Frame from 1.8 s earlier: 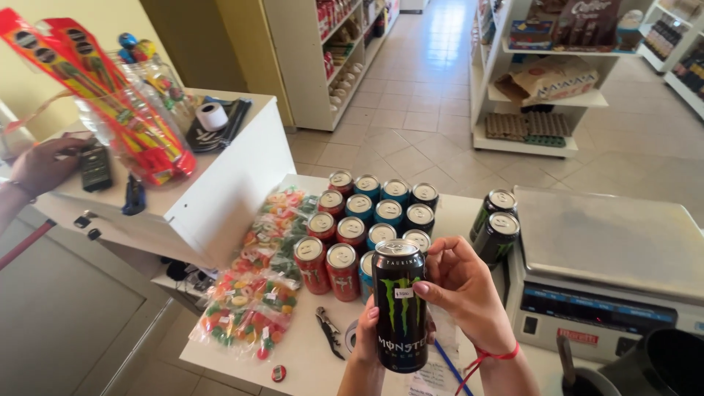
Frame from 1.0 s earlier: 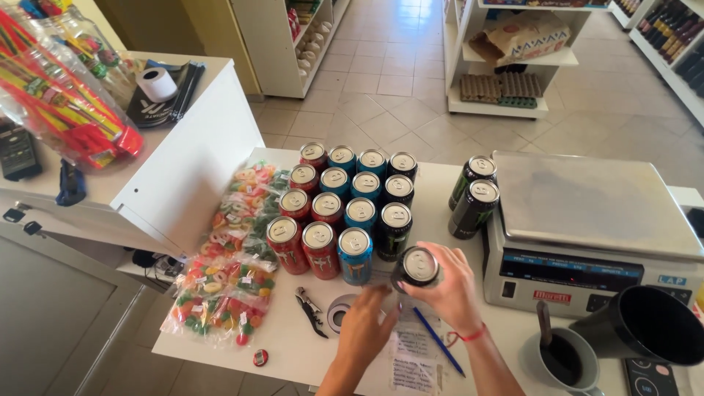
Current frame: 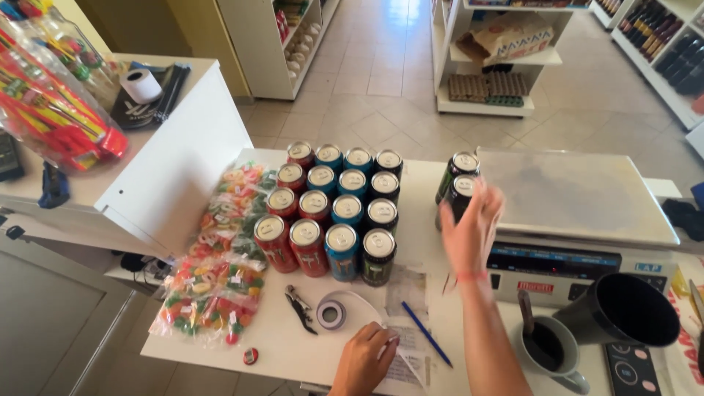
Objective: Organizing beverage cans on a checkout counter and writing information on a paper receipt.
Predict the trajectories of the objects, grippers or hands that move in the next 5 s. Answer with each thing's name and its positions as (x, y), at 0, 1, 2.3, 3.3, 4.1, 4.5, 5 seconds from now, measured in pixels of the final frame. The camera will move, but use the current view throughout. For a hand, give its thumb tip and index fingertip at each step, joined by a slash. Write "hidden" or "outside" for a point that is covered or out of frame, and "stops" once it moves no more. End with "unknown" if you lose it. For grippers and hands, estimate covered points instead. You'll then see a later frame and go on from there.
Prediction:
black Monster can: (458, 198) (415, 228) stops
blue pen: (427, 333) (427, 333) (417, 330) (425, 383) (449, 345) (433, 337) (430, 340)
left hand: (394, 341)/(394, 340) (386, 351)/(386, 348) (377, 335)/(376, 322) (389, 333)/(386, 329) (389, 327)/(389, 326) stops
right hand: (444, 205)/(478, 180) (400, 219)/(427, 209) (433, 347)/(444, 345) (399, 361)/(402, 357) (428, 330)/(412, 341) (404, 337)/(405, 341) (402, 339)/(407, 346)

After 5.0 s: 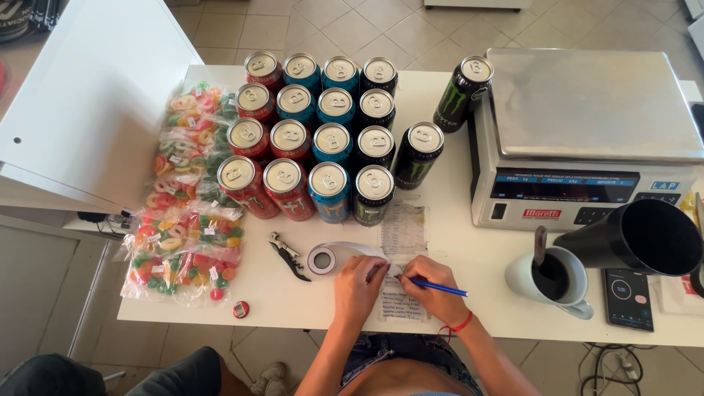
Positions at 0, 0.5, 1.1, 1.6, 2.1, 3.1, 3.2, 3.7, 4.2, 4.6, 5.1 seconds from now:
blue pen: (437, 286) (437, 286) (439, 287) (436, 287) (438, 287) (439, 287) (439, 287) (450, 285) (408, 252) (419, 267) (419, 267)
left hand: (386, 266)/(385, 266) (386, 265)/(384, 265) (386, 266)/(385, 266) (385, 265)/(384, 266) (386, 266)/(385, 267) (386, 266)/(384, 265) (387, 266)/(385, 265) (387, 266)/(385, 265) (379, 266)/(378, 264) (367, 275)/(362, 266) (368, 275)/(360, 268)
right hand: (401, 278)/(406, 285) (402, 279)/(407, 287) (403, 278)/(406, 285) (400, 277)/(405, 285) (402, 277)/(407, 285) (400, 273)/(407, 280) (402, 272)/(408, 279) (409, 267)/(415, 278) (402, 279)/(404, 269) (379, 290)/(370, 275) (385, 284)/(384, 284)

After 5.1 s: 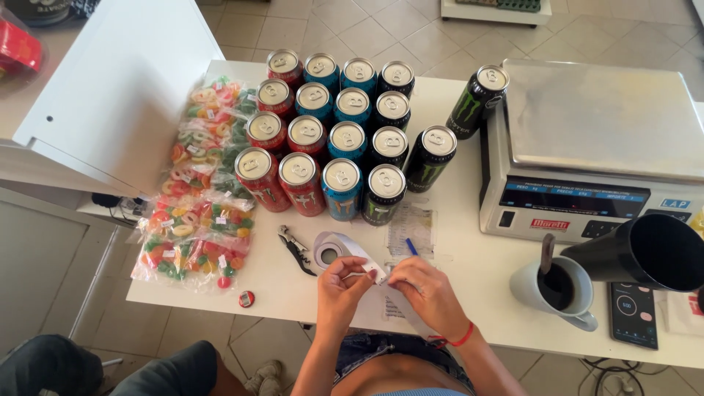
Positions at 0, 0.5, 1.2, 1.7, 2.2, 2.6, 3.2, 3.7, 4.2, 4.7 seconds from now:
black Monster can: (431, 158) (431, 158) (431, 158) (431, 158) (441, 158) (440, 159) (435, 157) (437, 108) (434, 102) (436, 89)
left hand: (375, 272)/(367, 265) (368, 270)/(362, 265) (372, 282)/(362, 252) (420, 202)/(439, 155) (427, 156)/(456, 127) (433, 147)/(452, 135) (441, 171)/(451, 139) (441, 123)/(453, 92) (440, 121)/(447, 79) (493, 116)/(507, 71)
right hand: (392, 282)/(390, 282) (384, 278)/(377, 261) (430, 238)/(428, 236) (443, 176)/(448, 176) (443, 170)/(448, 170) (448, 168)/(462, 160) (458, 172)/(460, 176) (457, 176)/(454, 180) (453, 177)/(450, 183) (449, 181)/(445, 184)

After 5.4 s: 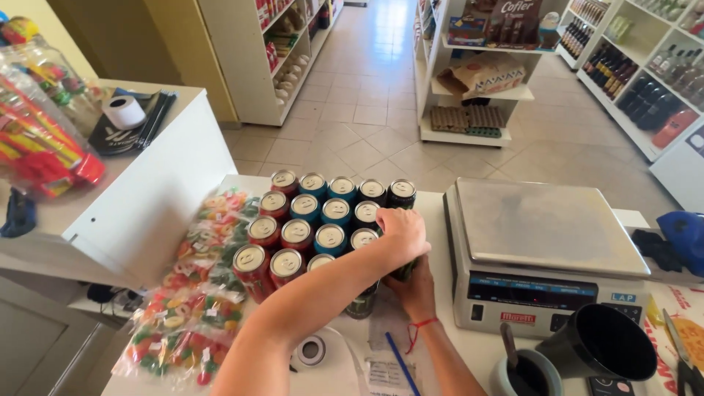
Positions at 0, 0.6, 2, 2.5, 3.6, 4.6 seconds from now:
blue pen: (403, 364) (403, 364) outside (447, 394) (418, 393) (421, 394)
left hand: (422, 246)/(406, 229) (410, 305)/(404, 282) (369, 364)/(373, 361) stops
right hand: (377, 273)/(412, 251) (406, 307)/(421, 285) (393, 386)/outside (414, 359)/(412, 387) (380, 378)/(387, 381) (381, 376)/(389, 380)

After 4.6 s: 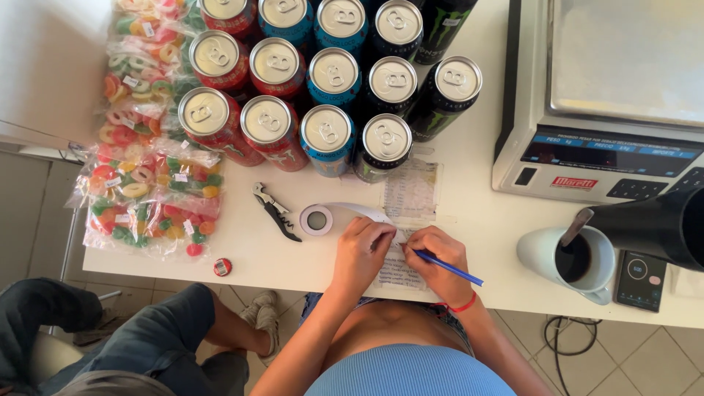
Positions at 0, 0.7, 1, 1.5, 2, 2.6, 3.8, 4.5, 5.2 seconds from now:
blue pen: (447, 266) (446, 265) (449, 266) (449, 265) (455, 220) (449, 226) stops
left hand: (389, 232)/(393, 231) (389, 231)/(393, 232) (390, 231)/(393, 231) (389, 231)/(393, 231) (390, 233)/(394, 232) (392, 245)/(385, 236) (372, 247)/(379, 245) stops
right hand: (401, 246)/(410, 251) (403, 243)/(411, 249) (406, 243)/(413, 250) (408, 242)/(414, 249) (444, 231)/(455, 240) (399, 251)/(394, 247) (453, 122)/(454, 124) (440, 120)/(476, 94) (422, 132)/(448, 94)

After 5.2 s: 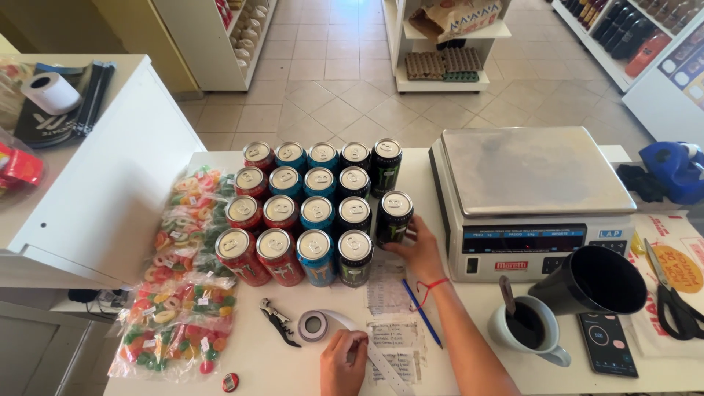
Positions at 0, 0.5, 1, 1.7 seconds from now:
black Monster can: (393, 219) (387, 189) (380, 208) (380, 208)
left hand: (363, 339)/(368, 338) (362, 339)/(368, 339) (364, 337)/(350, 318) (318, 349)/(333, 316)
right hand: (386, 242)/(398, 215) (372, 214)/(393, 188) (420, 251)/(464, 219) (548, 160)/(635, 168)

